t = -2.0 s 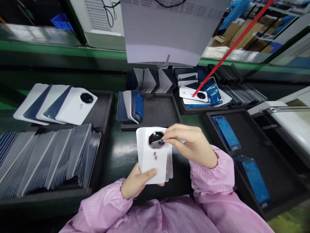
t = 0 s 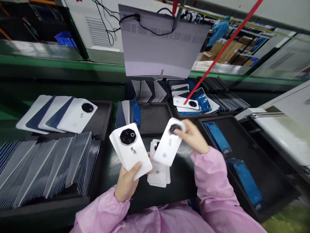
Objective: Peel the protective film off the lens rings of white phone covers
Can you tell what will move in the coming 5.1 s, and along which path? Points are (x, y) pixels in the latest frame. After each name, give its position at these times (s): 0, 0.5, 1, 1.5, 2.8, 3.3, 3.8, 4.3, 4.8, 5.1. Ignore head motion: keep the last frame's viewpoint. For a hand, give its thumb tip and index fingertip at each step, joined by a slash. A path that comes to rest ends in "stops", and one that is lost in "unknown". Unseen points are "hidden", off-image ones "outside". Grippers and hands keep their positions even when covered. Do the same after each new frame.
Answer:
stack of white phone covers: (131, 151) (143, 156) (145, 154) (144, 157) (148, 159) (149, 160) (134, 152) (142, 157) (147, 157) (149, 159)
white phone cover: (170, 142) (162, 159) (162, 159) (162, 159) (162, 159) (162, 159) (162, 159) hidden hidden hidden
white phone cover: (134, 151) (146, 156) (150, 156) (147, 157) (151, 160) (152, 160) (172, 138) (161, 161) stops
white phone cover: hidden hidden hidden hidden hidden hidden (136, 152) (146, 155) (151, 158) (151, 160)
clear protective film: hidden (145, 141) (151, 145) hidden (151, 145) (152, 145) hidden hidden hidden hidden
clear protective film: hidden hidden hidden hidden hidden hidden hidden hidden (152, 147) (153, 153)
left hand: (142, 160)/(141, 149) (151, 167)/(155, 160) (153, 168)/(155, 166) (151, 170)/(156, 162) (154, 173)/(158, 166) (155, 173)/(159, 167) (143, 162)/(144, 153) (150, 166)/(153, 159) (154, 169)/(157, 164) (154, 171)/(158, 169)
right hand: (173, 131)/(176, 128) (149, 138)/(149, 135) (153, 139)/(155, 140) (170, 209)/(175, 216) (159, 143)/(156, 146) (154, 142)/(152, 139) (176, 126)/(177, 123) (154, 137)/(153, 132) (154, 141)/(157, 144) (161, 171)/(162, 175)

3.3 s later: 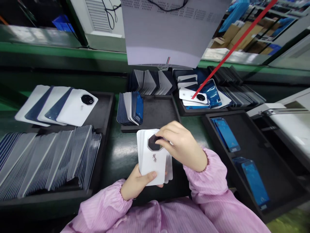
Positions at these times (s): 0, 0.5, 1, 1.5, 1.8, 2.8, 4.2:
stack of white phone covers: (152, 157) (135, 149) (144, 154) (150, 154) (151, 157) (150, 156) (146, 158)
white phone cover: (155, 157) (177, 136) (165, 160) (165, 160) (165, 160) (165, 160) hidden
white phone cover: hidden (137, 149) (147, 155) (154, 156) (154, 158) (152, 156) (164, 134)
clear protective film: hidden hidden hidden (156, 145) (157, 153) (162, 188) hidden
left hand: (157, 172)/(162, 165) (145, 160)/(147, 150) (153, 165)/(156, 157) (156, 167)/(160, 162) (157, 170)/(162, 167) (156, 170)/(162, 163) (152, 166)/(158, 160)
right hand: (158, 140)/(156, 137) (183, 122)/(184, 119) (158, 134)/(157, 129) (158, 139)/(161, 142) (164, 173)/(166, 176) (170, 179)/(167, 188) (175, 121)/(175, 116)

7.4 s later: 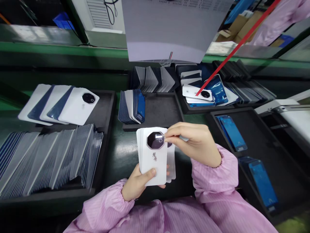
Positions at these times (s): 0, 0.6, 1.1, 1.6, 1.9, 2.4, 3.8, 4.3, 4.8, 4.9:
stack of white phone covers: (152, 157) (153, 157) (134, 148) (144, 152) (148, 152) (147, 152) (149, 155) (154, 157) stops
white phone cover: (155, 157) (156, 157) (178, 128) (168, 160) stops
white phone cover: hidden hidden (136, 148) (147, 151) (152, 153) (149, 152) (152, 155) (156, 157) stops
clear protective film: hidden hidden hidden hidden (152, 143) hidden (165, 150) (157, 144) (156, 141) (156, 140)
left hand: (158, 169)/(163, 162) (159, 169)/(164, 163) (145, 158)/(145, 147) (153, 163)/(157, 156) (156, 165)/(160, 160) (155, 166)/(160, 158) (156, 170)/(161, 161) (159, 172)/(165, 164) stops
right hand: (167, 137)/(166, 140) (159, 136)/(156, 137) (188, 115)/(188, 111) (157, 135)/(156, 129) (153, 135)/(155, 133) (171, 208)/(171, 204) (174, 144)/(171, 151) (164, 141)/(164, 145) (158, 135)/(156, 139) (156, 135)/(154, 130)

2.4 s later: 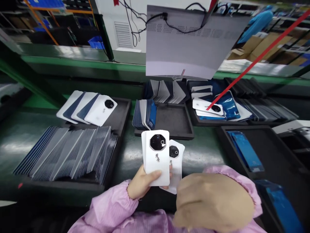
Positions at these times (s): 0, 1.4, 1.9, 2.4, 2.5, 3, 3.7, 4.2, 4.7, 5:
stack of white phone covers: (156, 158) (157, 161) (161, 163) (162, 162) (162, 162) (152, 157) (158, 161) (161, 163) stops
white phone cover: (158, 158) (160, 162) (164, 164) (164, 163) (164, 162) (195, 144) (177, 171) stops
white phone cover: hidden hidden hidden hidden hidden (156, 156) (160, 161) (162, 165) stops
clear protective film: hidden (175, 156) (167, 150) (165, 148) (165, 147) hidden hidden hidden hidden hidden
clear protective film: hidden hidden hidden hidden hidden hidden (164, 149) (170, 153) (171, 154) (172, 170)
left hand: (163, 171)/(167, 165) (164, 177)/(169, 168) (166, 179)/(172, 172) (167, 178)/(173, 172) (167, 178)/(173, 170) (158, 171)/(164, 161) (164, 174)/(169, 168) (167, 175)/(173, 172) (167, 176)/(172, 172) (166, 177)/(171, 177)
right hand: (179, 210)/(178, 208) (183, 152)/(180, 157) (173, 148)/(173, 152) (168, 142)/(166, 146) (166, 143)/(164, 138) (205, 132)/(202, 128) (167, 144)/(169, 143) (173, 147)/(175, 148) (172, 148)/(176, 148) (169, 171)/(173, 174)

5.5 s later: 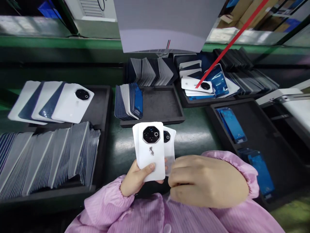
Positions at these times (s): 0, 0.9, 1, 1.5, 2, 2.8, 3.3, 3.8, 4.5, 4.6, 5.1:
white phone cover: (152, 151) (154, 153) (155, 154) (156, 154) (158, 150) (171, 153) stops
clear protective film: (169, 197) (160, 146) (159, 141) (157, 139) hidden hidden hidden hidden hidden hidden hidden
clear protective film: hidden hidden hidden hidden hidden (152, 136) (158, 141) (162, 159) (171, 198) (172, 197) (158, 137)
right hand: (170, 186)/(178, 194) (169, 155)/(167, 160) (167, 140)/(168, 143) (162, 135)/(164, 137) (160, 136)/(160, 125) (159, 133)/(159, 128) (160, 133)/(163, 133) unknown

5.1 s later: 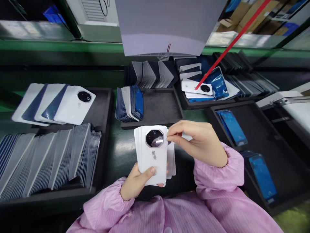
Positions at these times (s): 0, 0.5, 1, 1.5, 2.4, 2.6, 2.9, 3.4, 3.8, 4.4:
stack of white phone covers: (152, 155) (153, 156) (143, 153) (137, 149) (146, 151) (147, 152) (147, 152) (147, 152) (148, 152) (151, 155)
white phone cover: (155, 155) (156, 156) (160, 147) (163, 159) (163, 163) (163, 163) (163, 163) (163, 163) (163, 163) hidden
clear protective film: hidden hidden hidden hidden hidden hidden hidden hidden (168, 135) (154, 139)
left hand: (156, 167)/(163, 160) (158, 168)/(165, 162) (154, 163)/(160, 163) (147, 158)/(152, 150) (152, 161)/(158, 156) (152, 162)/(160, 158) (152, 162)/(161, 159) (153, 161)/(161, 158) (154, 161)/(160, 157) (156, 165)/(162, 160)
right hand: (170, 136)/(169, 140) (163, 135)/(164, 138) (168, 127)/(169, 122) (164, 138)/(163, 131) unknown

